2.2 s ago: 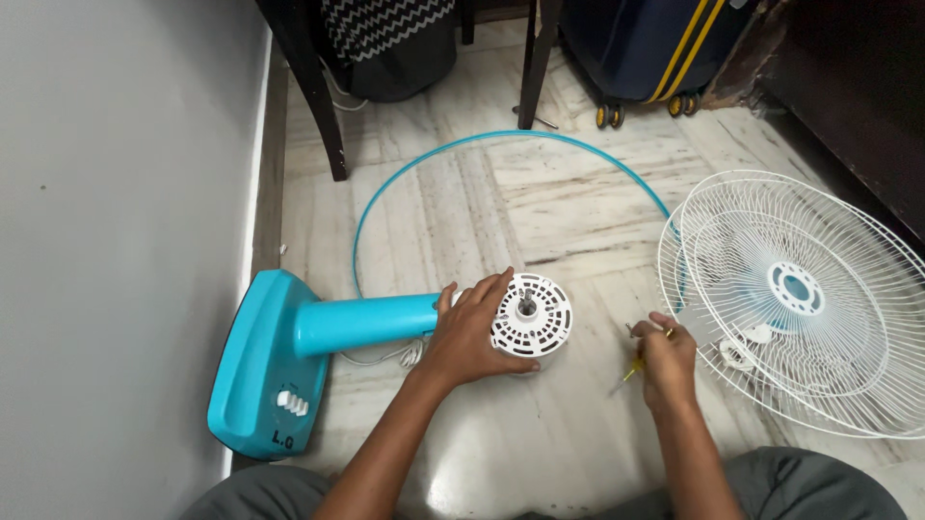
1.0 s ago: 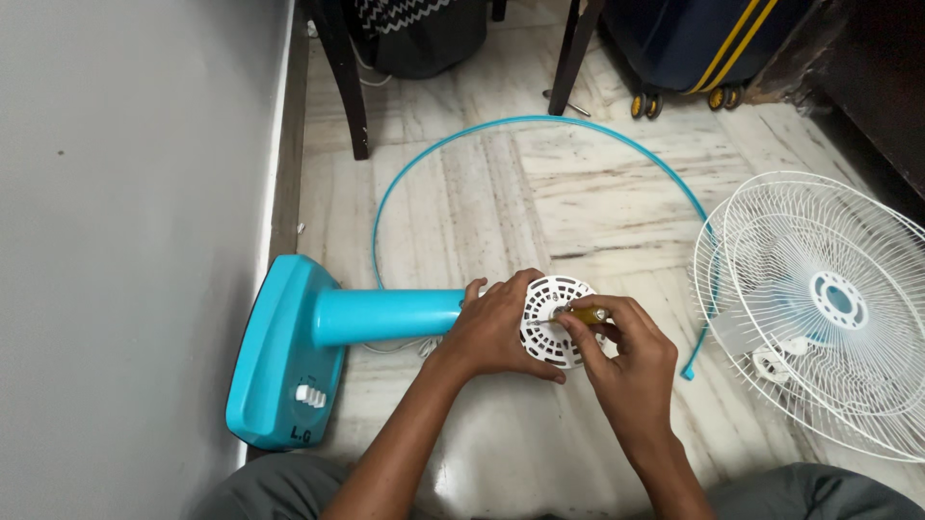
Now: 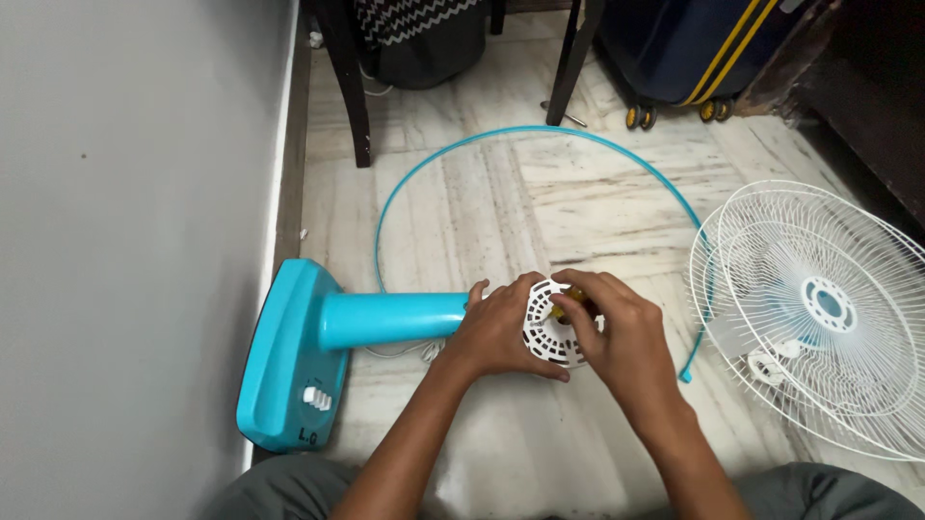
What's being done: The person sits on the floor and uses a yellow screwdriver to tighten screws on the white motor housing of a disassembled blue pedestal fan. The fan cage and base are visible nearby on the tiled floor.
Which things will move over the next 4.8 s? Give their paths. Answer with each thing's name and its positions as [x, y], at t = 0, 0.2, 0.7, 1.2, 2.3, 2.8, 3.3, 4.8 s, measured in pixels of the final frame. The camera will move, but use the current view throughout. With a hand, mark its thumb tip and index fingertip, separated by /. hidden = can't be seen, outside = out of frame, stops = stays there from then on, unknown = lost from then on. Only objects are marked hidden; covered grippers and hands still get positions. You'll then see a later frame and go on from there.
right hand: [560, 297]/[561, 274] [561, 303]/[552, 273] [553, 308]/[543, 257] [548, 293]/[568, 275] [561, 300]/[571, 281] [569, 305]/[563, 275] [566, 305]/[586, 291] [566, 312]/[553, 289]

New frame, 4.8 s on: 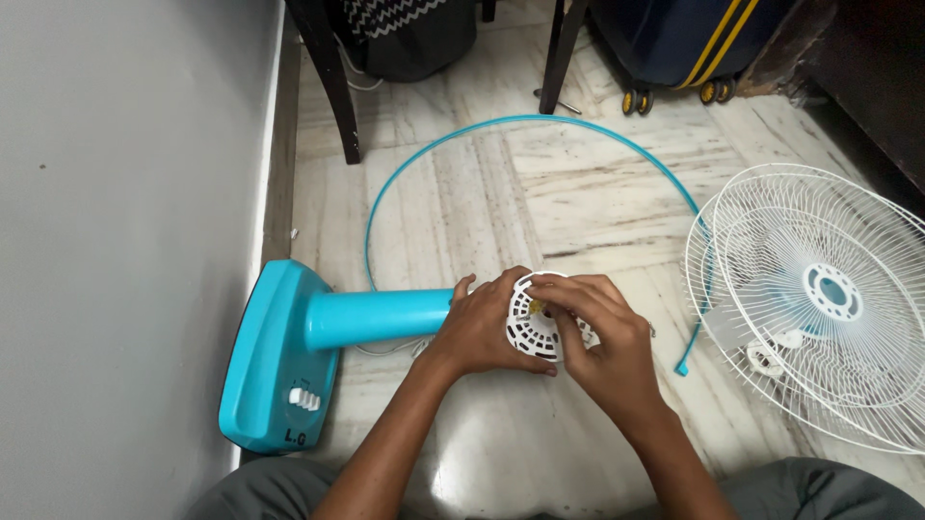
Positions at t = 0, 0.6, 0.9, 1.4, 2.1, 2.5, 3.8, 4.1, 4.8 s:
yellow screwdriver: [538, 305] [549, 299] [547, 300] [548, 302] [560, 307] [547, 298] [565, 310] [547, 302] [550, 300]
right hand: [551, 311]/[536, 288] [558, 302]/[561, 275] [546, 312]/[551, 285] [555, 307]/[559, 276] [545, 308]/[574, 293] [551, 305]/[559, 279] [553, 302]/[571, 294] [555, 311]/[548, 264] [551, 310]/[555, 275]

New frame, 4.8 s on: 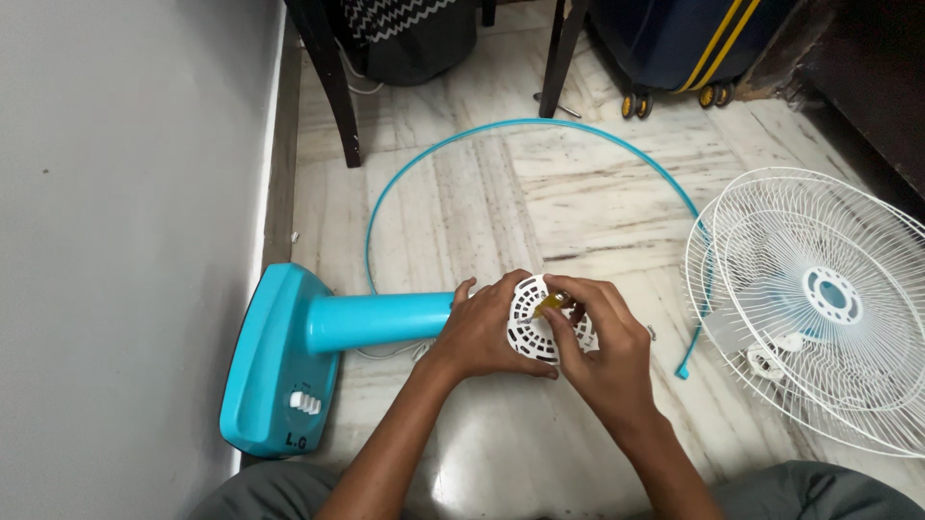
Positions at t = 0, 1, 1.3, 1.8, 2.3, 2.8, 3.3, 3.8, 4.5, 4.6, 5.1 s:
yellow screwdriver: [549, 303] [546, 303] [543, 305] [548, 304] [563, 335] [552, 355] [547, 352] [541, 348] hidden hidden hidden
right hand: [551, 313]/[554, 279] [550, 314]/[544, 278] [539, 317]/[537, 280] [558, 312]/[544, 277] [556, 339]/[550, 316] [557, 385]/[549, 344] [551, 373]/[540, 338] [548, 381]/[543, 339] [557, 390]/[547, 338] stops

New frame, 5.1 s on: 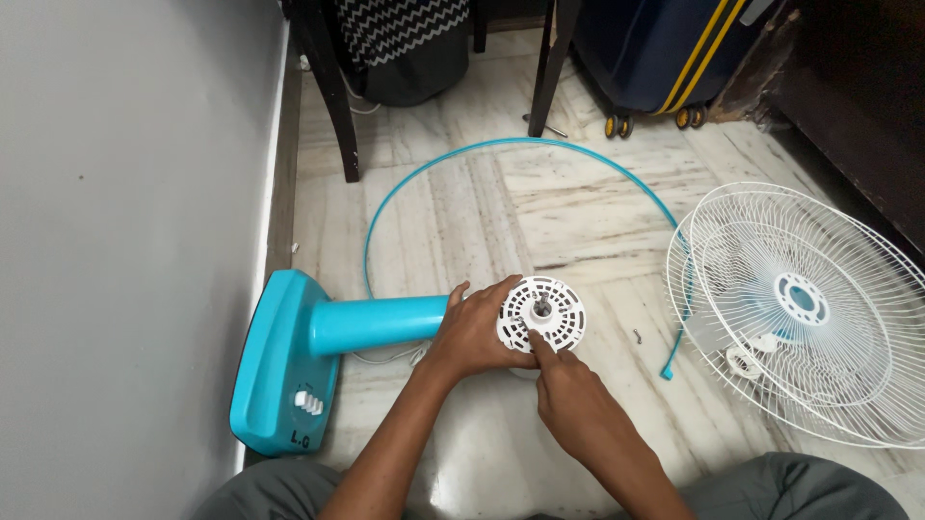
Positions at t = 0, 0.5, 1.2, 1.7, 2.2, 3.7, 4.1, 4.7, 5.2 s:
right hand: [547, 380]/[537, 336] [558, 369]/[532, 334] [554, 375]/[538, 337] [546, 367]/[534, 334] [550, 356]/[533, 336] [548, 364]/[544, 334] [544, 364]/[540, 334] [554, 356]/[539, 331] [556, 351]/[537, 333]

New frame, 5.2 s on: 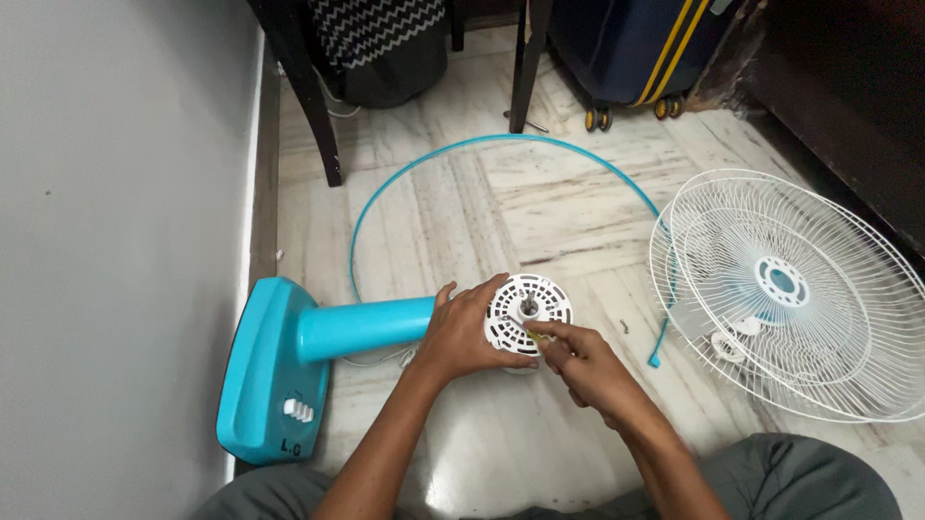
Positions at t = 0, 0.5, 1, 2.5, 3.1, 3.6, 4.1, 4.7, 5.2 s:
yellow screwdriver: [538, 337] [535, 348] hidden [583, 307] [598, 301] [595, 313] [558, 340] [662, 336] [647, 343]
small metal screw: [506, 321] [506, 321] [506, 321] hidden hidden hidden [522, 321] [589, 330] [633, 336]
left hand: [528, 370]/[505, 278] [530, 364]/[507, 276] [527, 360]/[504, 275] [507, 322]/[505, 317] [493, 318]/[495, 308] [506, 300]/[502, 293] [514, 318]/[517, 324] [495, 313]/[491, 293] [496, 316]/[495, 297]
right hand: [545, 347]/[526, 330] [536, 355]/[522, 336] [527, 369]/[522, 332] [580, 315]/[575, 283] [594, 314]/[589, 278] [587, 318]/[587, 296] [529, 335]/[533, 322] [644, 330]/[651, 329] [637, 339]/[642, 340]

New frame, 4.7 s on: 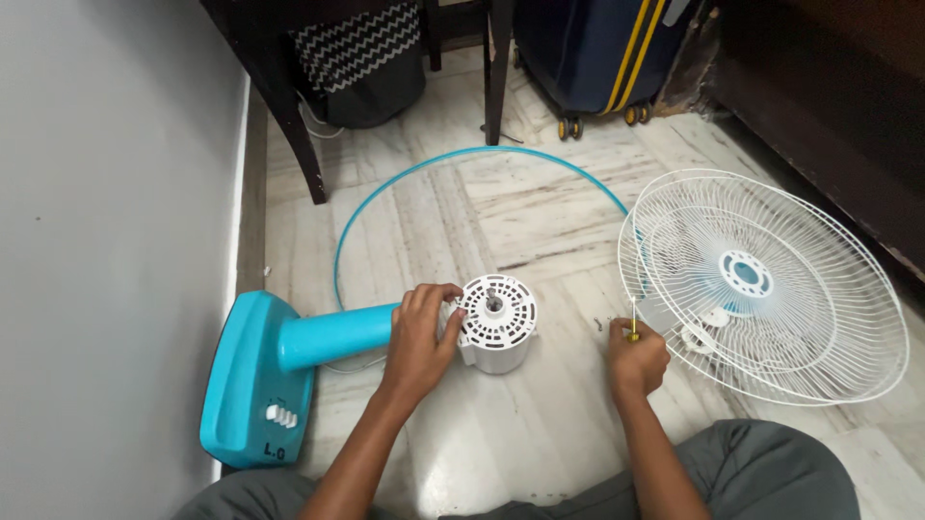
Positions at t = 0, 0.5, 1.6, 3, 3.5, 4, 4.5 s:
yellow screwdriver: [633, 331] [621, 338] [538, 299] [549, 353] [554, 348] [553, 356] [580, 338]
blue fan body with white motor housing: [350, 331] [350, 331] [350, 334] [403, 255] [414, 242] stops
small metal screw: [553, 325] [599, 330] [599, 330] [599, 330] [599, 330] hidden hidden
left hand: [463, 313]/[458, 294] [465, 316]/[464, 298] [456, 343]/[394, 289] [455, 310]/[422, 268] [450, 303]/[438, 273] [450, 300]/[435, 275] [522, 387]/[484, 296]
right hand: [615, 325]/[623, 324] [611, 335]/[617, 336] [506, 301]/[508, 294] [520, 330]/[542, 326] [516, 338]/[541, 341] [513, 339]/[544, 335] [568, 347]/[577, 327]

